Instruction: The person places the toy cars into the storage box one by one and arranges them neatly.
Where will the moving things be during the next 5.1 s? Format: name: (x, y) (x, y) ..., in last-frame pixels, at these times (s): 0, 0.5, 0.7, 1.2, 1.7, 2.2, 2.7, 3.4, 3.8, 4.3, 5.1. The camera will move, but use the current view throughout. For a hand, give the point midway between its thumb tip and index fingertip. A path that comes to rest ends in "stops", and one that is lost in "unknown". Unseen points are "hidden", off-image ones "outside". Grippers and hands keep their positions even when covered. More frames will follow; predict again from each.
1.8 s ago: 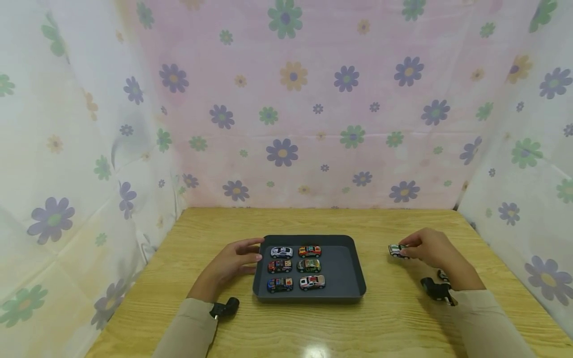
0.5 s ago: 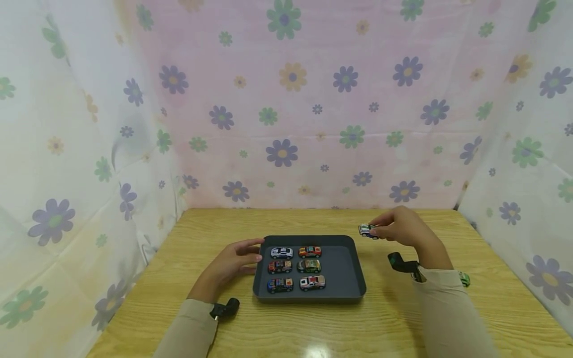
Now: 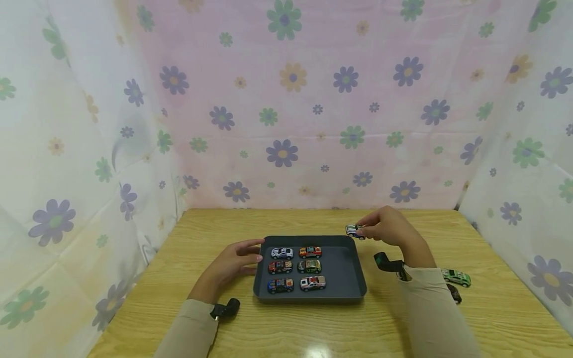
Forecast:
white, green and blue toy car: (355, 232) (344, 236) (341, 239) (340, 245) (339, 248) stops
right hand: (351, 229) (339, 234) (336, 236) (333, 242) (333, 245) (332, 246) (331, 248) (331, 248) (332, 248) (331, 242) (358, 241)

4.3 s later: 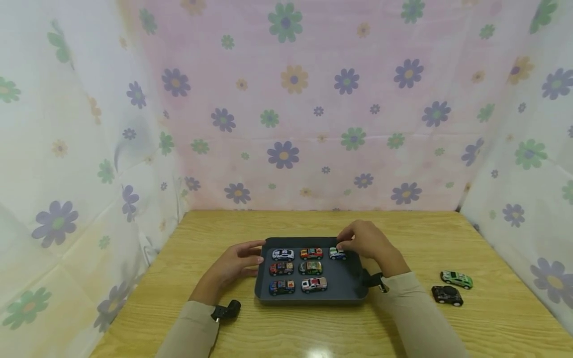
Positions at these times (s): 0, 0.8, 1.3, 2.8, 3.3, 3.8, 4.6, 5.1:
light green toy car: (457, 279) (457, 279) hidden (455, 278) (453, 278) (439, 273) (416, 267) (400, 262)
right hand: (332, 243) (359, 242) (385, 249) (454, 274) (452, 277) (438, 273) (416, 268) (398, 265)

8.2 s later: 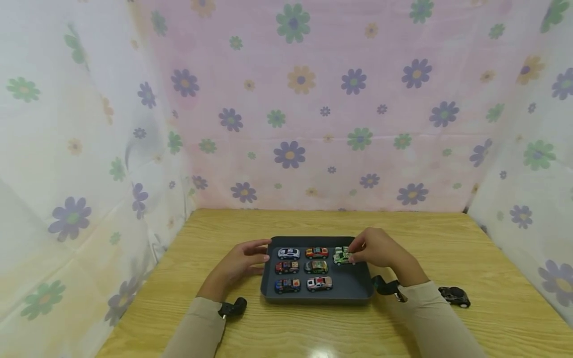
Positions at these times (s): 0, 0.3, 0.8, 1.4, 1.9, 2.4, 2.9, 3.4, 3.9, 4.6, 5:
right hand: (342, 257) (342, 260) (343, 262) (345, 266) (345, 265) (348, 259) (364, 255) (394, 262) (427, 270) (448, 287) (445, 292)

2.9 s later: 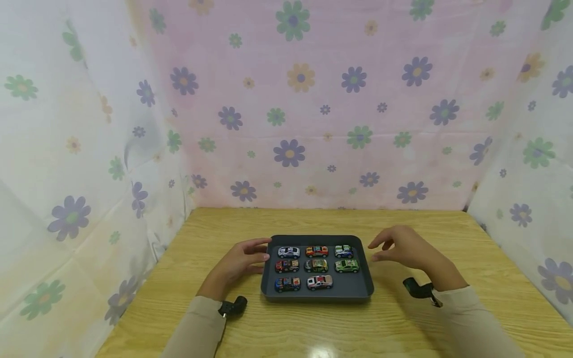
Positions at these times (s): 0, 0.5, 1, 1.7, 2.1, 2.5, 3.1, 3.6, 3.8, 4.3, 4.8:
black toy car: (455, 294) (455, 294) (455, 294) (455, 294) (453, 294) (445, 292) (428, 290) (418, 278) (411, 270) (397, 276) (397, 280)
right hand: (364, 254) (394, 261) (426, 268) (448, 285) (445, 290) (439, 292) (419, 288) (411, 276) (405, 269) (391, 263) (393, 274)

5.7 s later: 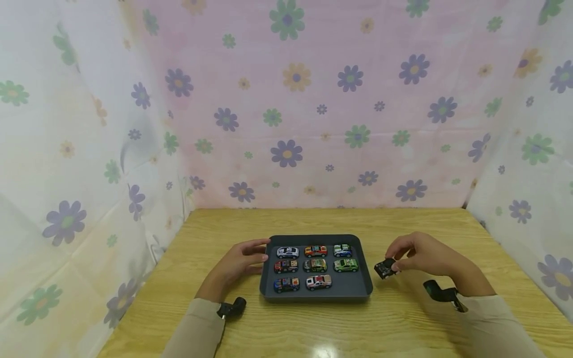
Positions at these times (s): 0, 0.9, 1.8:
black toy car: (387, 267) (358, 269) (350, 280)
right hand: (383, 262) (352, 263) (343, 274)

